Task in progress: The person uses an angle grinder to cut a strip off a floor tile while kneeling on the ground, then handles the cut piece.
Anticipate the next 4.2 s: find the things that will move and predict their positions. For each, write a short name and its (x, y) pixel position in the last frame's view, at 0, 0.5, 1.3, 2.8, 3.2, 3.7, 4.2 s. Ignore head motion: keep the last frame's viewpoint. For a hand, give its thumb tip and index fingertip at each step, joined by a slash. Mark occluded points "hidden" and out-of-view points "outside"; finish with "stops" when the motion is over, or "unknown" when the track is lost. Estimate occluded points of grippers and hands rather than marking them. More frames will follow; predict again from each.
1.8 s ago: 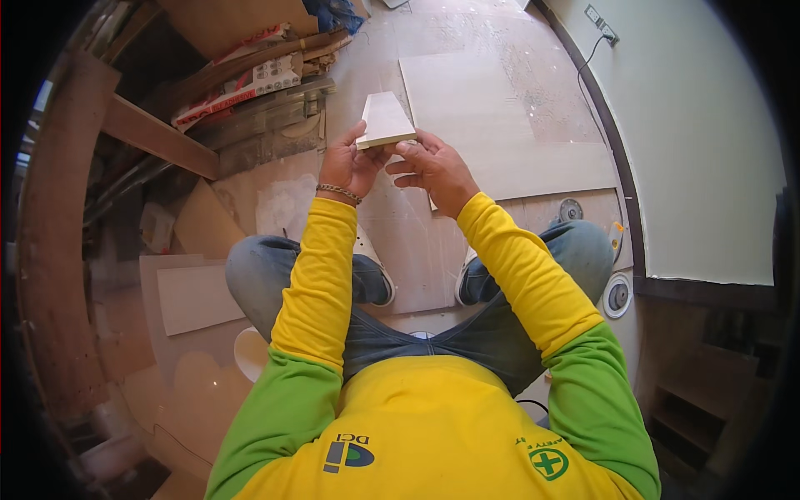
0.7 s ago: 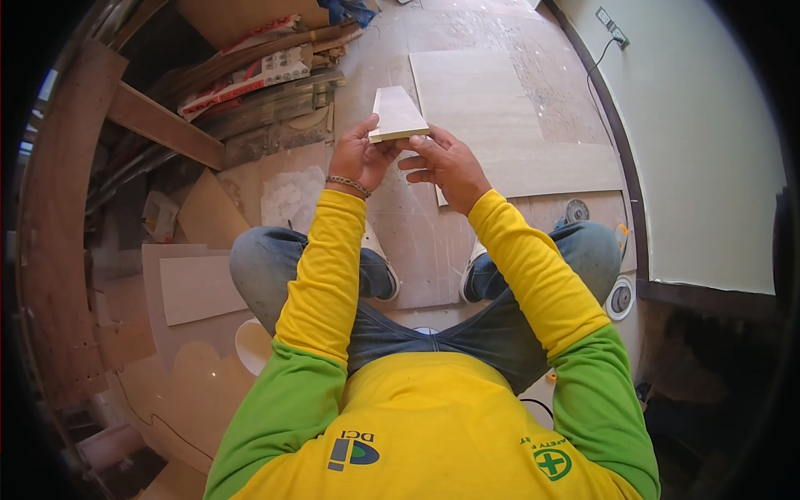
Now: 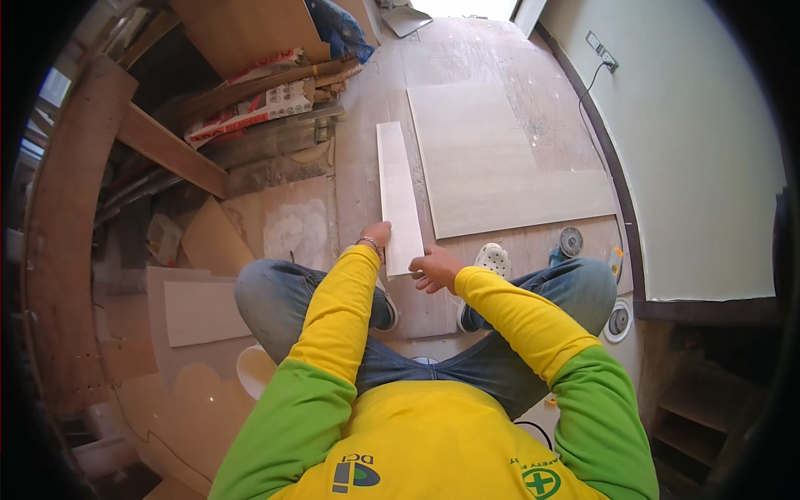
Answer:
left hand: (387, 219)/(393, 228) (386, 254)/(386, 258) (391, 242)/(389, 246) (336, 99)/(339, 95) (391, 79)/(397, 75) (377, 92)/(377, 88) (382, 121)/(370, 115)
right hand: (409, 262)/(411, 263) (386, 290)/(388, 266) (399, 290)/(396, 263) (604, 169)/(606, 160) (686, 231)/(685, 214) (552, 235)/(563, 223) (535, 221)/(540, 206)

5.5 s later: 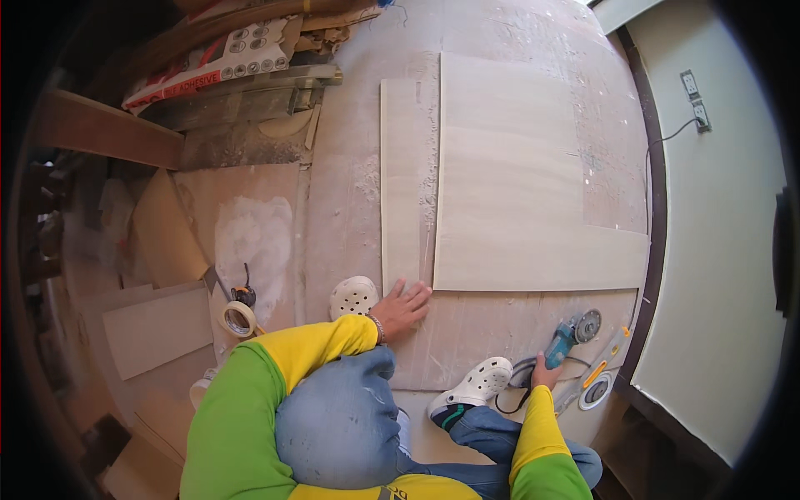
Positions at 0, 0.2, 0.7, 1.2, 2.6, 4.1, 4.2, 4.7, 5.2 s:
narrow beige tile strip: (401, 190) (400, 190) (399, 204) (399, 204) (392, 225) stops
teal angle grinder: (562, 343) (562, 343) (514, 314) (449, 292) (395, 124) stops
left hand: (408, 318)/(424, 302) (409, 319)/(424, 305) (498, 321)/(498, 303) (471, 293)/(467, 281) (388, 264)/(384, 217) (389, 264)/(387, 215) (389, 265)/(387, 215) (389, 264)/(377, 207) (394, 261)/(376, 204)
right hand: (541, 349)/(556, 358) (545, 348)/(558, 359) (501, 332)/(503, 323) (430, 342)/(464, 312) (380, 169)/(410, 151) (379, 163)/(407, 148) unknown

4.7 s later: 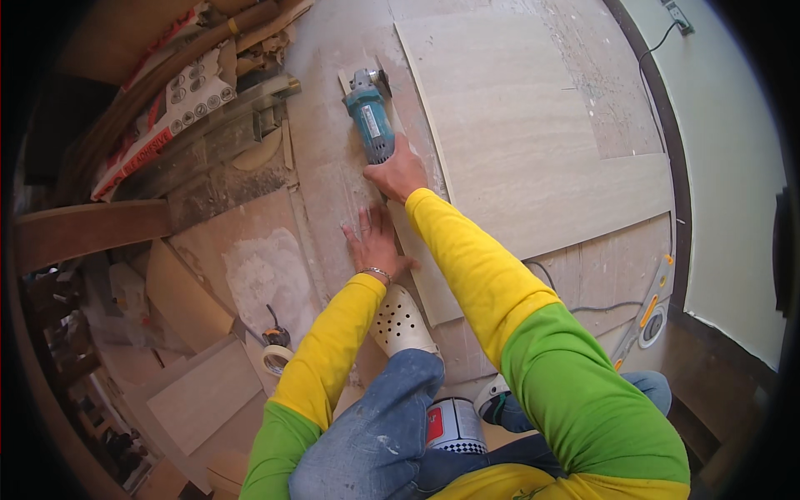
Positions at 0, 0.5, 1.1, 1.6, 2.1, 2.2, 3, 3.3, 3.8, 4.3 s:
narrow beige tile strip: (400, 217) (399, 215) hidden hidden (401, 217) (401, 217) (403, 224) (404, 227) (407, 233) (411, 243)
teal angle grinder: (371, 121) (371, 116) (370, 119) (369, 116) (371, 123) (371, 124) (373, 129) (374, 131) (376, 139) (379, 150)
right hand: (371, 165)/(395, 139) (373, 160)/(395, 137) (371, 161)/(394, 138) (370, 159)/(393, 137) (372, 167)/(395, 143) (373, 169)/(396, 144) (371, 172)/(397, 144) (372, 176)/(398, 146) (379, 185)/(401, 155) (380, 197)/(407, 161)

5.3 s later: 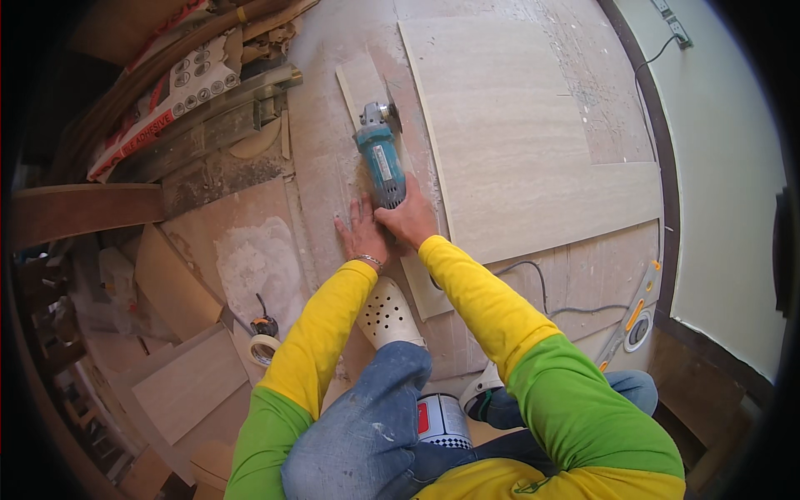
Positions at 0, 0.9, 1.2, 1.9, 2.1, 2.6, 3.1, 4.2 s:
narrow beige tile strip: (400, 162) (405, 172) (405, 170) (408, 176) (410, 179) (410, 182) (412, 187) (416, 190)
teal angle grinder: (381, 160) (382, 164) (382, 165) (388, 184) (389, 189) (392, 191) (395, 202) (397, 209)
left hand: (392, 237)/(378, 202) (377, 230)/(375, 210) (376, 233)/(376, 209) (379, 233)/(373, 204) (380, 233)/(373, 200) (380, 237)/(374, 200) (383, 243)/(373, 197) (384, 243)/(375, 196)

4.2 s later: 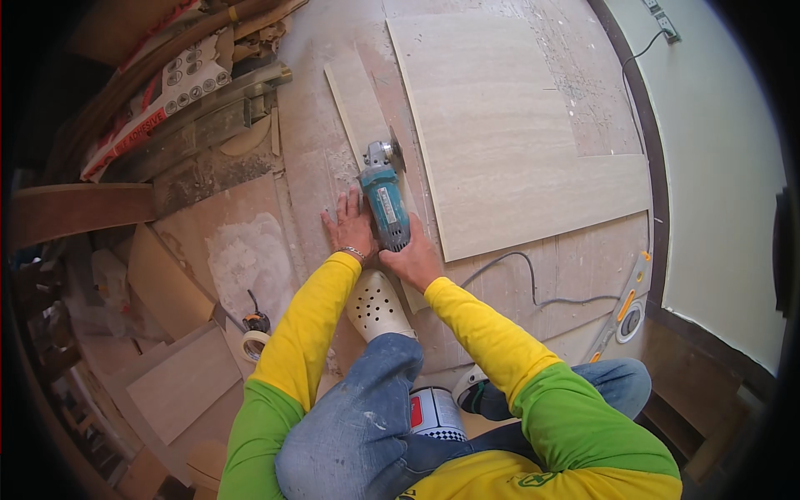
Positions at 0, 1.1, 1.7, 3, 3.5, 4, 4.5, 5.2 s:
narrow beige tile strip: (404, 184) (378, 150) (378, 149) (391, 200) (386, 179) (383, 178) (389, 186) (389, 188)
teal angle grinder: (385, 203) (391, 219) (390, 216) (544, 218) (619, 190) (625, 191) (648, 203) (621, 213)
left hand: (373, 237)/(364, 191) (375, 241)/(364, 194) (375, 242)/(363, 193) (355, 163)/(351, 127) (437, 276)/(391, 270) (421, 266)/(404, 270) (390, 241)/(386, 243) (352, 182)/(350, 181)
right hand: (385, 248)/(410, 211) (394, 265)/(415, 224) (392, 264)/(414, 226) (532, 301)/(561, 235) (591, 275)/(603, 217) (596, 268)/(599, 219) (611, 263)/(614, 218) (584, 273)/(590, 233)

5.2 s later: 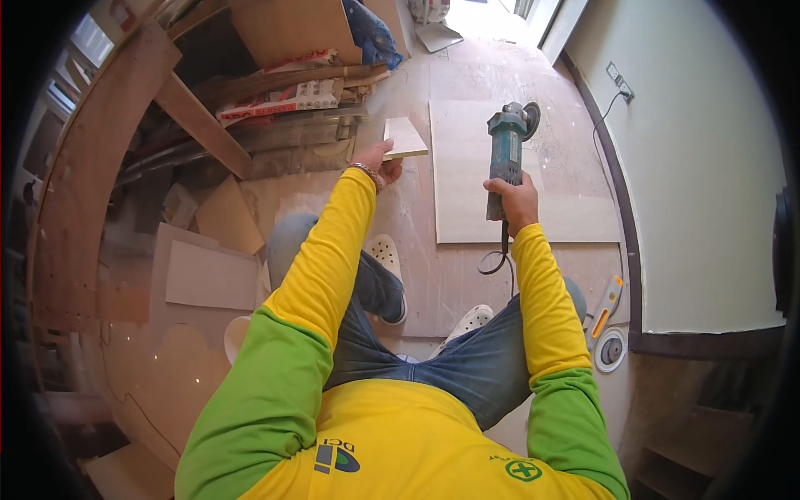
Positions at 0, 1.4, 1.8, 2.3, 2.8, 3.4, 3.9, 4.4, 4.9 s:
narrow beige tile strip: (404, 135) (401, 190) (400, 181) (397, 179) (395, 174) (394, 176) (395, 179) stops
teal angle grinder: (508, 150) (482, 197) (415, 215) (408, 206) (405, 206) (405, 206) (405, 213) stops
left hand: (391, 136)/(390, 142) (394, 269)/(392, 262) (391, 243)/(383, 238) (390, 244)/(388, 228) (392, 244)/(388, 229) (392, 243)/(388, 226) (390, 243)/(389, 228) (391, 242)/(390, 229) (392, 255)/(392, 227)
right hand: (490, 178)/(501, 172) (468, 230)/(490, 213) (408, 245)/(429, 230) (400, 230)/(419, 221) (399, 229)/(420, 219) (398, 231)/(419, 219) (399, 239)/(419, 223) stops

